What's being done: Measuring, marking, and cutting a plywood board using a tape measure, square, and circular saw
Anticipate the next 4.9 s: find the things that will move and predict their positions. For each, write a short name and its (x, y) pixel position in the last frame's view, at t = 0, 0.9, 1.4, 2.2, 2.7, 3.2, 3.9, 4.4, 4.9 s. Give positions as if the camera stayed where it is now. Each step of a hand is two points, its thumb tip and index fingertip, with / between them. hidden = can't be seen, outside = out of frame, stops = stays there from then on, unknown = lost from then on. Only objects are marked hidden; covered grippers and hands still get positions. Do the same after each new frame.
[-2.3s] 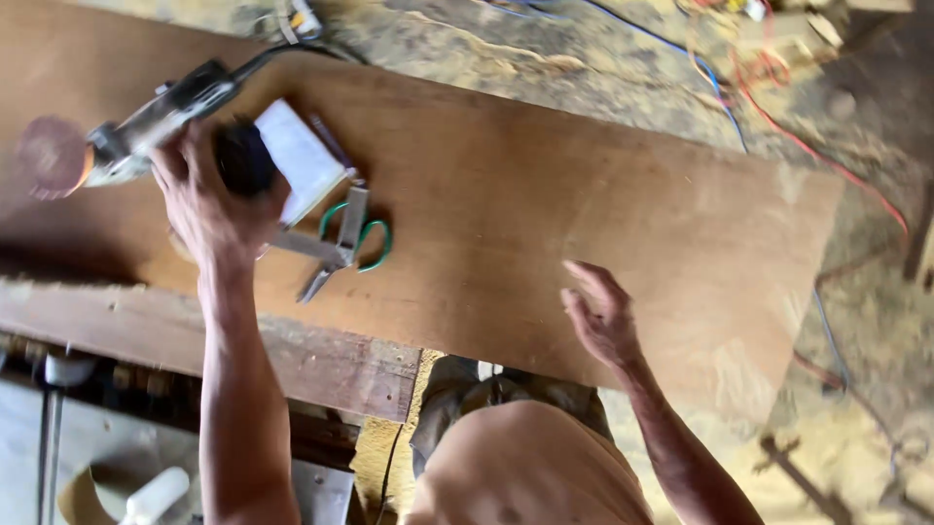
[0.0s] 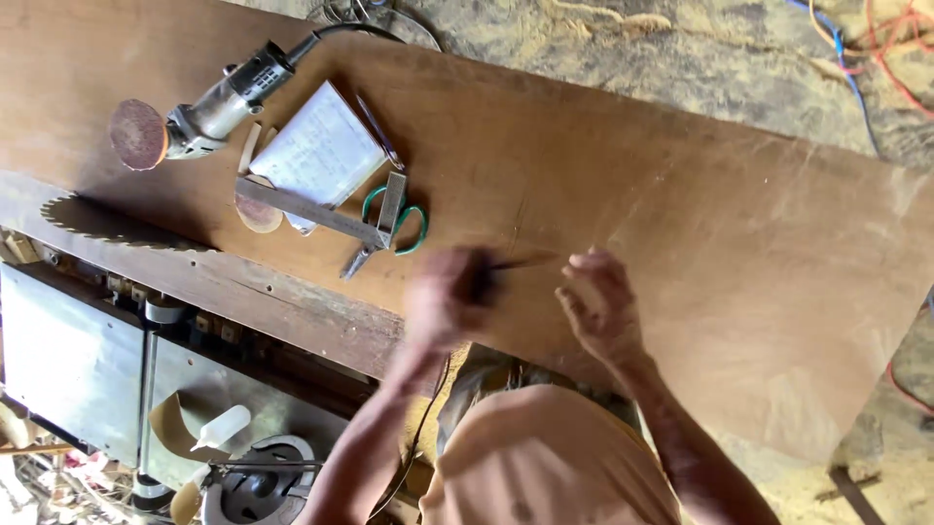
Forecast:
blue and grey tape measure: (476, 277) (259, 276) (259, 276) (259, 276) (259, 276) (259, 276) (259, 276) (246, 282) (273, 463)
handheld circular saw: (260, 484) (260, 484) (256, 502) (418, 422) (426, 404) (375, 418) (274, 506) (284, 498) (293, 490)
left hand: (470, 300)/(468, 258) outside outside (373, 472)/(382, 450) (375, 460)/(398, 426) (331, 477)/(329, 457) outside unknown
right hand: (567, 287)/(573, 273) (473, 346)/(457, 334) (452, 413)/(446, 408) (531, 341)/(534, 333) (495, 345)/(527, 318) (515, 332)/(529, 322) (328, 309)/(316, 285) (264, 304)/(234, 274) (280, 490)/(265, 419)

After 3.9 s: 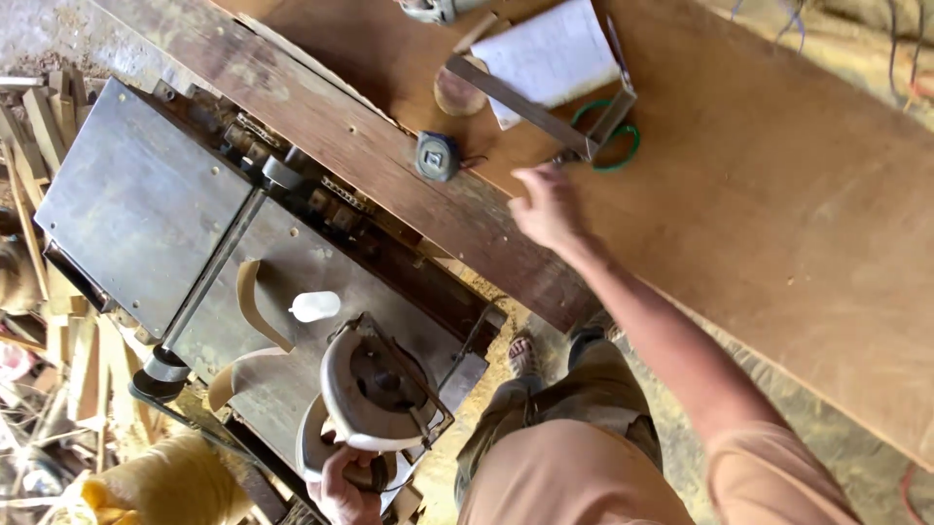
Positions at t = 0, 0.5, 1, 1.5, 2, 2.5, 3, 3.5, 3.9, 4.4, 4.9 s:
blue and grey tape measure: (436, 156) (426, 157) (482, 306) (728, 332) (598, 264) (592, 281) (588, 271) (723, 72) (724, 91) (716, 87) (619, 243)
right hand: (519, 199)/(518, 171) (428, 187)/(419, 144) (469, 344)/(484, 259) (730, 337)/(720, 331) (909, 491)/(918, 496) outside outside outside outside outside outside

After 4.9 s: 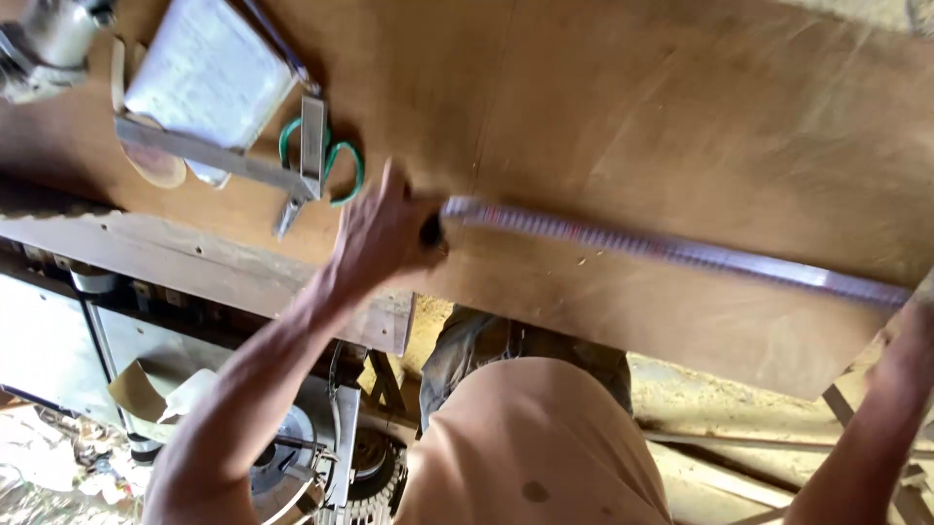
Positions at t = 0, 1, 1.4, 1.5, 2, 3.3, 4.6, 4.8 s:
blue and grey tape measure: (432, 229) (431, 278) (434, 278) (434, 277) (436, 278) (467, 350) (239, 291) (239, 291)
metal try square: (226, 159) (226, 159) (226, 159) (226, 159) (226, 159) (226, 159) (519, 214) (505, 240)
blue and white ballpoint pen: (274, 36) (274, 36) (274, 36) (274, 36) (274, 36) (274, 36) (245, 11) (284, 94)
left hand: (435, 247)/(440, 204) (414, 330)/(406, 280) (414, 335)/(407, 294) (414, 335)/(406, 295) (414, 333)/(403, 297) (440, 413)/(453, 330) (295, 38)/(279, 8) (298, 19)/(291, 1)
right hand: (869, 355)/(878, 356) (843, 381)/(831, 402) (822, 403)/(818, 409) (819, 406)/(816, 410) (822, 393)/(822, 395) (739, 363)/(743, 377) (541, 326)/(533, 310) (521, 342)/(514, 328)

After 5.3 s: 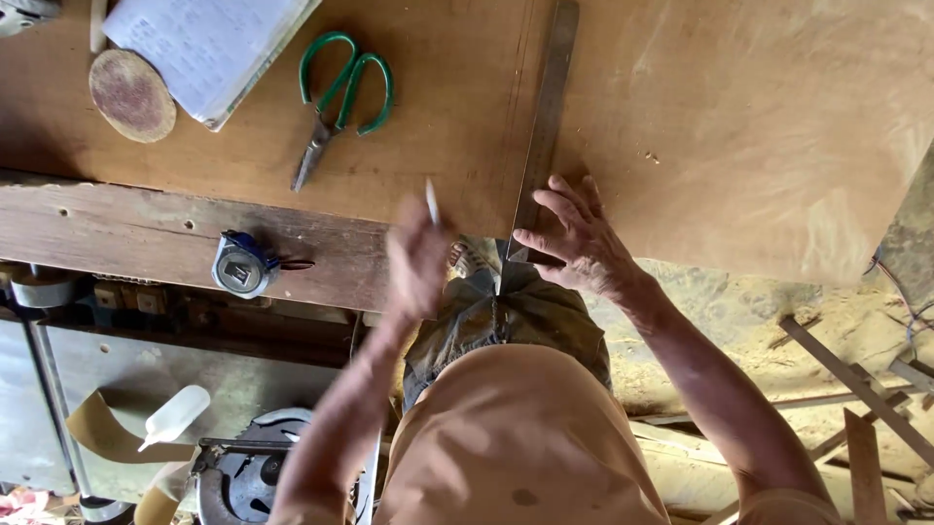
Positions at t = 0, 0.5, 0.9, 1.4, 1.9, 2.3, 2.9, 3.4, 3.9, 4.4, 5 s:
metal try square: (544, 131) (526, 125) (527, 123) (528, 118) (528, 120) (526, 119) (528, 119) (527, 111) (528, 109) (526, 120) (524, 118)
blue and white ballpoint pen: (432, 204) (470, 245) (470, 239) (470, 242) (470, 242) (466, 278) (455, 191) (486, 151) (497, 118) (484, 201) (438, 302)
left hand: (444, 205)/(455, 209) (504, 246)/(506, 247) (506, 245)/(506, 250) (504, 246)/(503, 254) (506, 246)/(504, 253) (477, 271)/(491, 268) (476, 183)/(490, 162) (506, 131)/(515, 116) (513, 111)/(513, 115) (502, 191)/(500, 198) (470, 293)/(475, 295)
right hand: (538, 259)/(517, 237) (526, 267)/(500, 233) (526, 267)/(499, 233) (525, 267)/(498, 233) (524, 268)/(500, 233) (521, 264)/(504, 234) (522, 261)/(505, 233) (520, 262)/(505, 237) (520, 264)/(507, 235) (519, 263)/(505, 237) (522, 262)/(502, 242)

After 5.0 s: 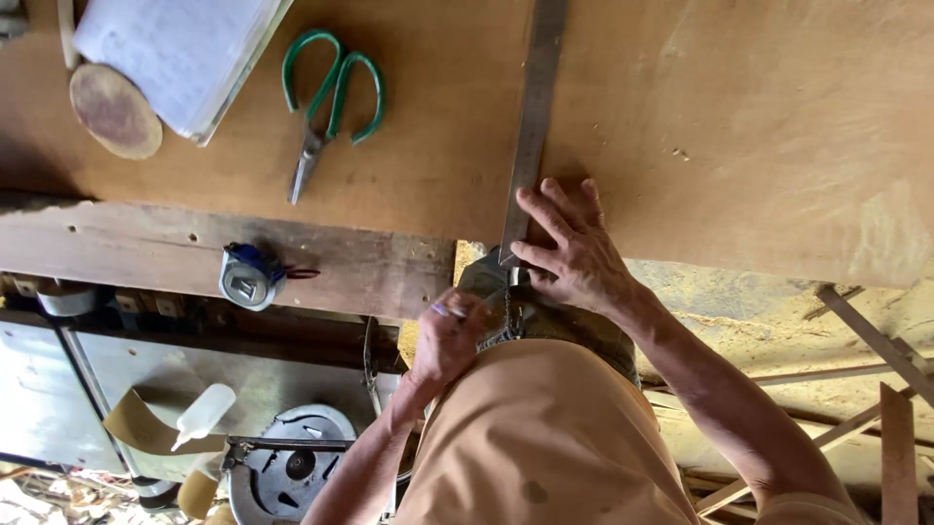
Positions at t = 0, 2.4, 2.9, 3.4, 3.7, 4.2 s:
handheld circular saw: (292, 464) hidden (358, 467) (441, 428) (454, 372) (447, 350)
metal try square: (534, 120) (201, 161) stops
blue and white ballpoint pen: (450, 312) (182, 96) stops
right hand: (536, 269)/(514, 251) (538, 246)/(533, 242) (470, 413)/(462, 401) (470, 379)/(463, 370) (490, 363)/(478, 349) (527, 252)/(537, 245)

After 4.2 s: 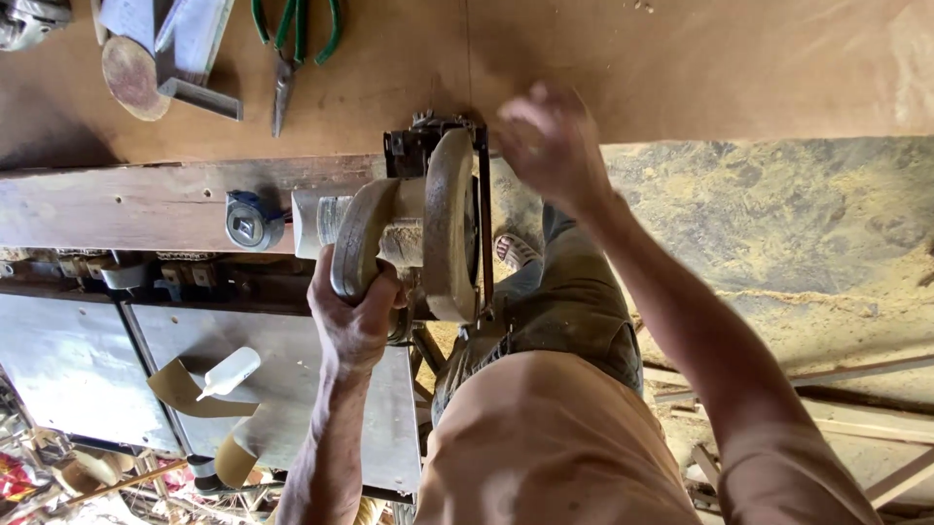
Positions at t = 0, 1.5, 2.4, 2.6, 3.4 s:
handheld circular saw: (413, 230) (420, 221) (426, 218) stops
left hand: (392, 276)/(379, 274) (402, 266)/(384, 270) (402, 264)/(384, 272) (404, 262)/(386, 272) (409, 262)/(398, 265)
right hand: (495, 133)/(509, 131) (484, 114)/(490, 112) (484, 113)/(488, 113) (484, 109)/(490, 110) (474, 104)/(484, 66)

